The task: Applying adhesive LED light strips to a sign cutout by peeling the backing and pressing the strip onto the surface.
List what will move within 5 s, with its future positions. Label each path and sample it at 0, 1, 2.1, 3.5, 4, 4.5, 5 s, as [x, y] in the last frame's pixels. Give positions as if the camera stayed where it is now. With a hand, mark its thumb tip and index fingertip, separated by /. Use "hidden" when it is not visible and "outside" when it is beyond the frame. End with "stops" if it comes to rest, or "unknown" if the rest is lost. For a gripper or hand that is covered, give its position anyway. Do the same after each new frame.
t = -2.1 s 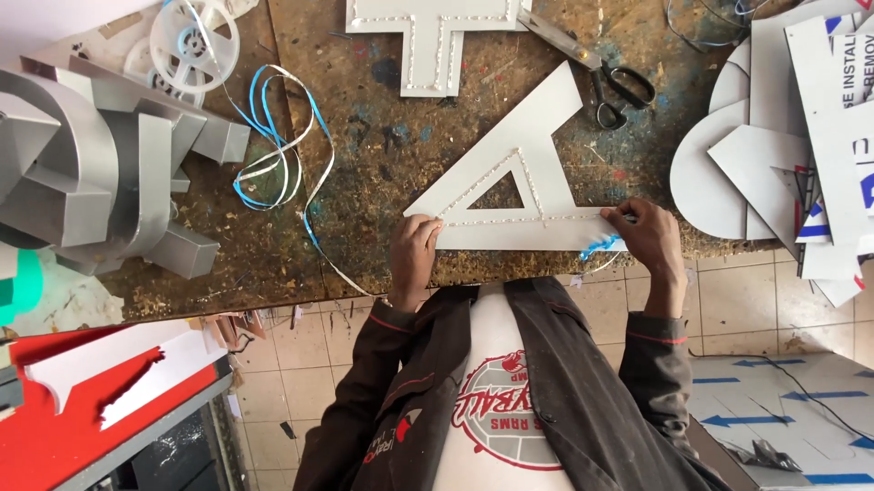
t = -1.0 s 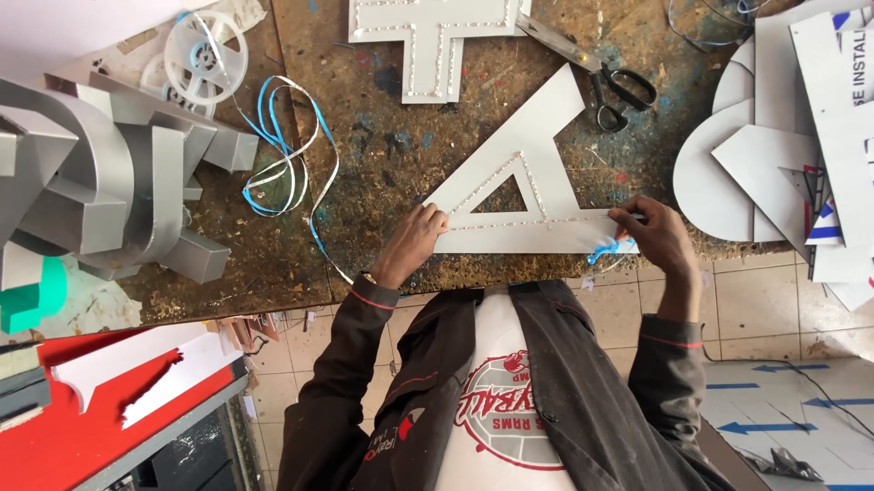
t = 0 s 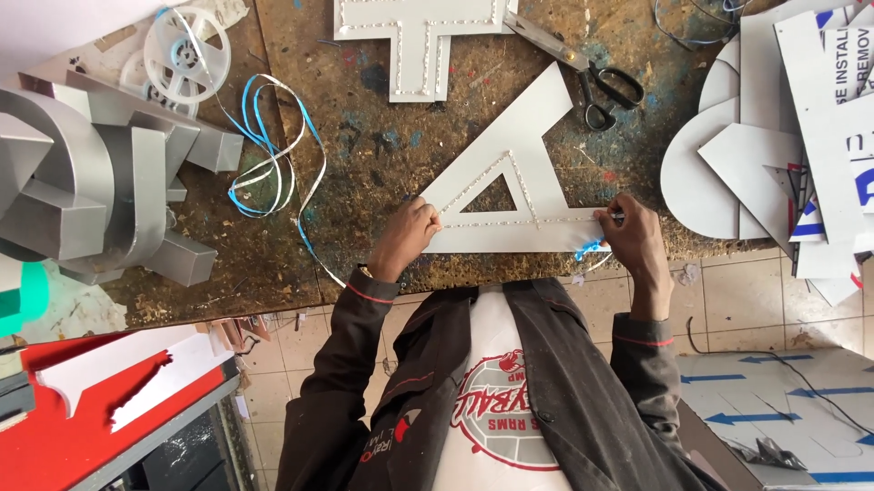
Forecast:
white letter A cutout: [518, 179] [515, 179] [518, 177] [472, 186] stops
white adhesive LED strip: [519, 221] [517, 220] [540, 220] [538, 202] [541, 204] [533, 209] [545, 188]
crumpled blue backing tape: [589, 250] [589, 250] [589, 250] [640, 201] [642, 196] [650, 187] [650, 187]
left hand: [440, 228]/[433, 228] [433, 250]/[440, 227] [517, 252]/[524, 214] [493, 243]/[490, 199] [519, 322]/[526, 304] [488, 263]/[482, 257] [543, 198]/[540, 194]
right hand: [596, 217]/[605, 220] [596, 213]/[611, 216] [611, 205]/[622, 213] [685, 156]/[692, 164] [607, 219]/[595, 222] [650, 213]/[649, 221] [543, 213]/[544, 187]

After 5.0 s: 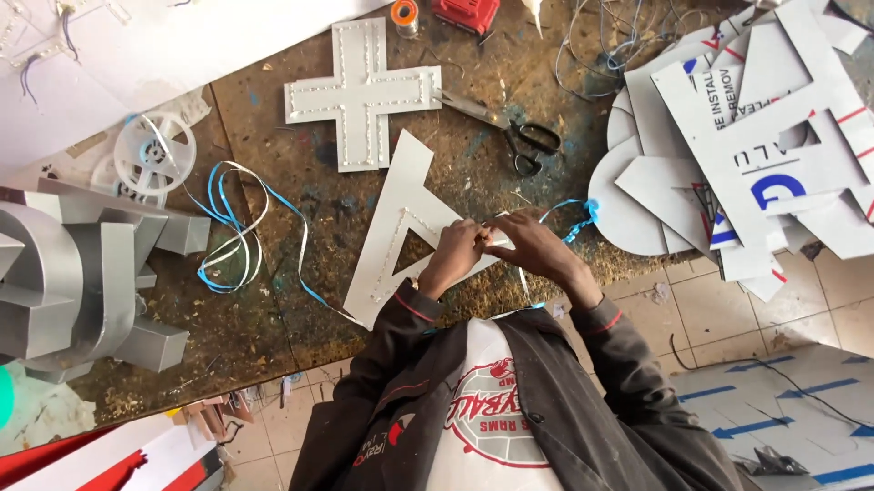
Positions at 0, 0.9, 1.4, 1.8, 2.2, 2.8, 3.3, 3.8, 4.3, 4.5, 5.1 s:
white adhesive LED strip: [488, 229] [503, 244] [512, 231] [503, 223] [493, 234] [487, 246] [494, 232] [497, 224] [495, 227] stops
crumpled blue backing tape: [586, 215] [586, 215] [549, 228] [543, 226] [524, 250] stops
left hand: [489, 238]/[487, 235] [490, 243]/[488, 246] [487, 239]/[487, 240] [479, 240]/[487, 233] [474, 237]/[484, 237] [479, 237]/[483, 230] [488, 239]/[485, 236] [483, 239]/[477, 222] [476, 236]/[473, 223] [472, 240]/[473, 225] [470, 268]/[464, 245]
right hand: [487, 252]/[485, 229] [518, 243]/[523, 247] [557, 220]/[556, 214] [557, 223]/[561, 213] [500, 238]/[498, 234] [500, 240]/[508, 238] [511, 231]/[503, 227] [516, 222]/[522, 225] [514, 217]/[528, 227] stops

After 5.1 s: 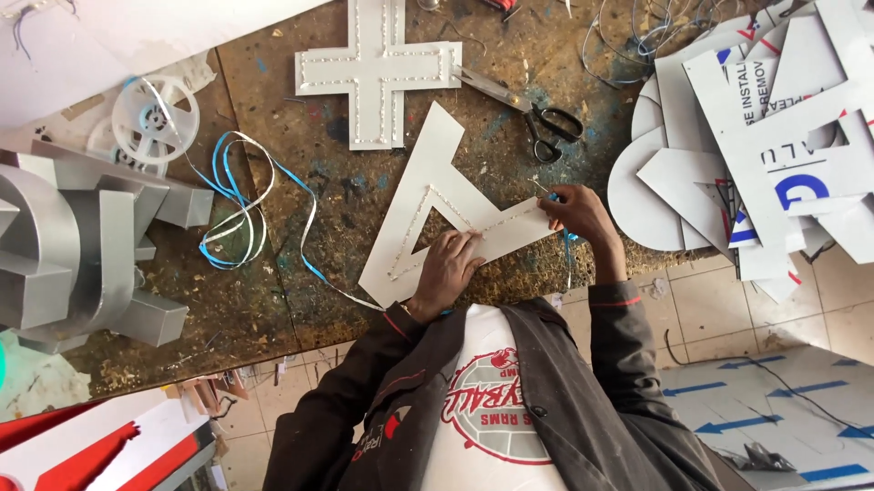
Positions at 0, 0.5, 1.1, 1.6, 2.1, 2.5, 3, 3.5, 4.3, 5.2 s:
white adhesive LED strip: [508, 218] [513, 218] [533, 204] [535, 206] [541, 211] stops
left hand: [485, 257]/[480, 233] [506, 231]/[498, 222] [531, 212]/[537, 205] [531, 215]/[531, 211] [538, 210]/[540, 209] [535, 211]/[538, 204] [534, 210]/[534, 205] [530, 209]/[531, 208] [541, 216]/[535, 208] [537, 208]/[537, 209]
right hand: [530, 204]/[546, 220] [527, 203]/[544, 219] [537, 202]/[545, 224] [543, 201]/[547, 221] [551, 209]/[545, 217] [543, 230]/[542, 226] [542, 203]/[534, 211] [539, 219]/[542, 226] [547, 204]/[542, 216] [544, 216]/[544, 225]

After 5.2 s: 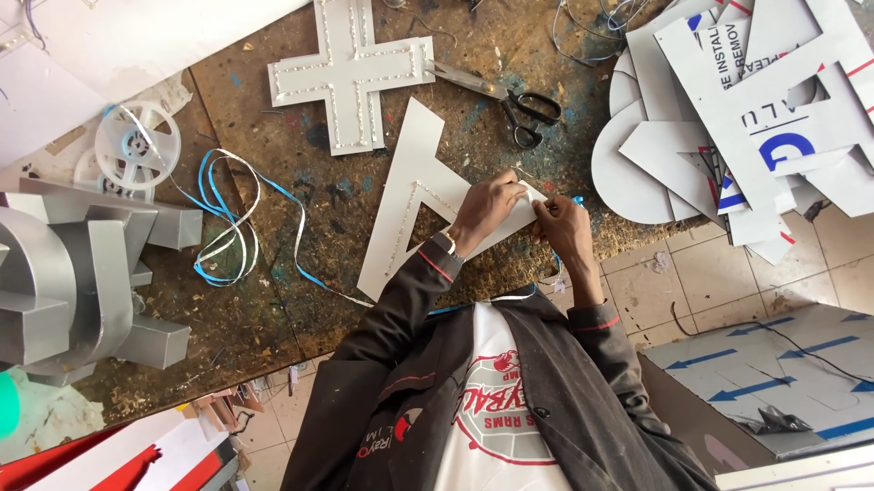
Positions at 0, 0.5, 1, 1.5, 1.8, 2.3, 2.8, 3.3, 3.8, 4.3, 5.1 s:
white adhesive LED strip: [530, 196] [532, 197] [532, 198] [542, 214] [543, 212] [533, 208] [545, 220] [531, 202] [516, 211] [507, 242] [478, 272]
crumpled blue backing tape: [578, 200] [578, 200] [578, 200] [582, 241] [595, 240] [607, 250] [607, 250] [607, 250] [576, 254] [586, 254] [526, 297]
left hand: [525, 195]/[525, 196] [528, 190]/[523, 191] [523, 192]/[522, 190] [526, 194]/[526, 192] [526, 192]/[526, 189] [516, 207]/[516, 204] [530, 228]/[525, 204] [512, 194]/[494, 173] [516, 233]/[518, 257] [475, 300]/[493, 287] [451, 299]/[461, 301]
right hand: [532, 203]/[534, 212] [529, 205]/[533, 215] [525, 209]/[533, 218] [580, 253]/[581, 273] [592, 245]/[603, 240] [534, 222]/[542, 218] [551, 233]/[554, 234] [543, 230]/[533, 239] [517, 245]/[506, 266] [523, 217]/[503, 219] [456, 333]/[462, 350]

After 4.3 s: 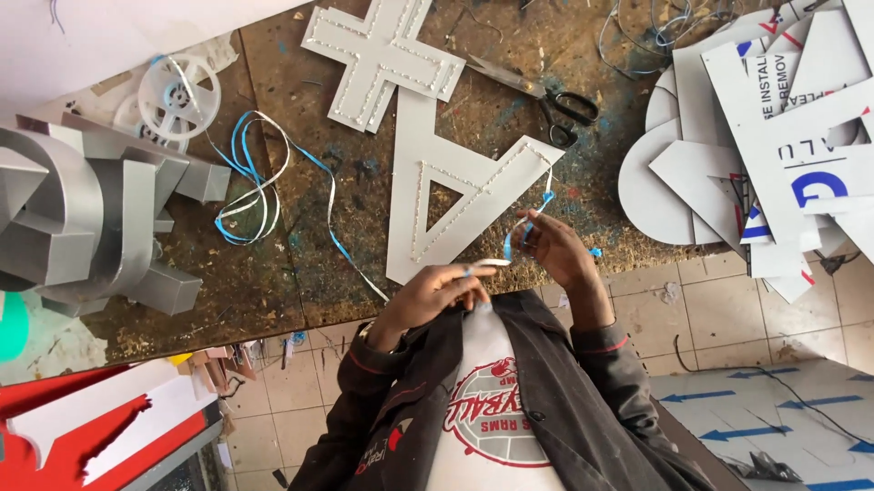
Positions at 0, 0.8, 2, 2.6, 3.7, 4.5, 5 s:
white adhesive LED strip: [516, 232] [484, 255] [492, 237] [493, 244] [415, 293] [437, 293] [453, 263]
crumpled blue backing tape: [593, 252] [529, 280] [418, 201] [387, 194] [379, 335] [296, 277] [307, 299]
left hand: [476, 281]/[497, 273] [453, 279]/[463, 283] [456, 272]/[470, 262] [437, 246]/[448, 230] [400, 299]/[422, 295] [205, 294]/[228, 281] [200, 282]/[208, 249]
right hand: [535, 210]/[516, 211] [453, 309]/[457, 328] [504, 207]/[515, 188] [504, 290]/[493, 302] [350, 407]/[378, 388] [486, 257]/[478, 257] [459, 263]/[451, 265]

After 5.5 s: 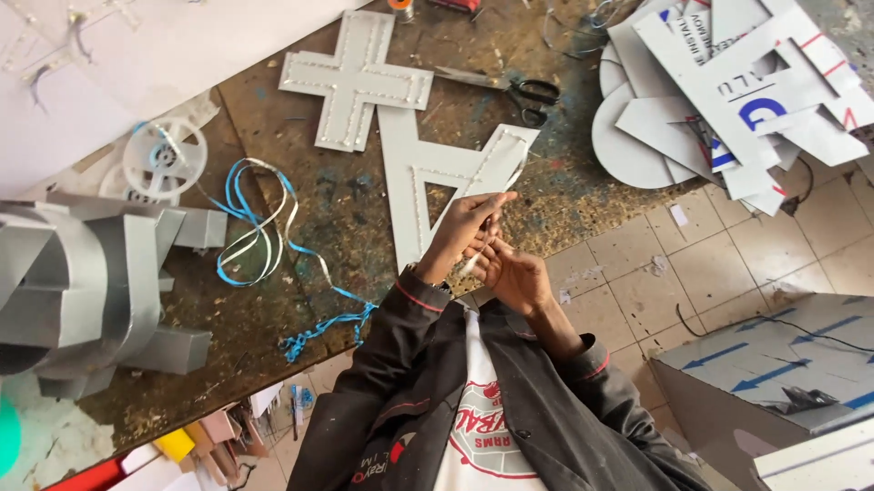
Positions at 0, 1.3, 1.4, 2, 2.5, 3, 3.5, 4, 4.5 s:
white letter A cutout: [441, 181] [439, 163] stops
white adhesive LED strip: [485, 239] [494, 155] [499, 156] [542, 164] [524, 169] [519, 164] [504, 173] [500, 182] [506, 182]
left hand: [503, 185]/[509, 204] [483, 185]/[458, 160] [481, 181]/[450, 150] [527, 199]/[533, 194] [529, 200]/[528, 204] [521, 196]/[522, 188] [481, 213]/[485, 202] [473, 223]/[480, 215] [474, 212]/[478, 210]
right hand: [506, 252]/[486, 237] [522, 133]/[512, 141] [522, 133]/[513, 136] [541, 113]/[521, 133] [522, 144]/[524, 150] [523, 144]/[527, 147] [525, 137]/[517, 143] [525, 146]/[513, 143] [525, 146]/[519, 143]

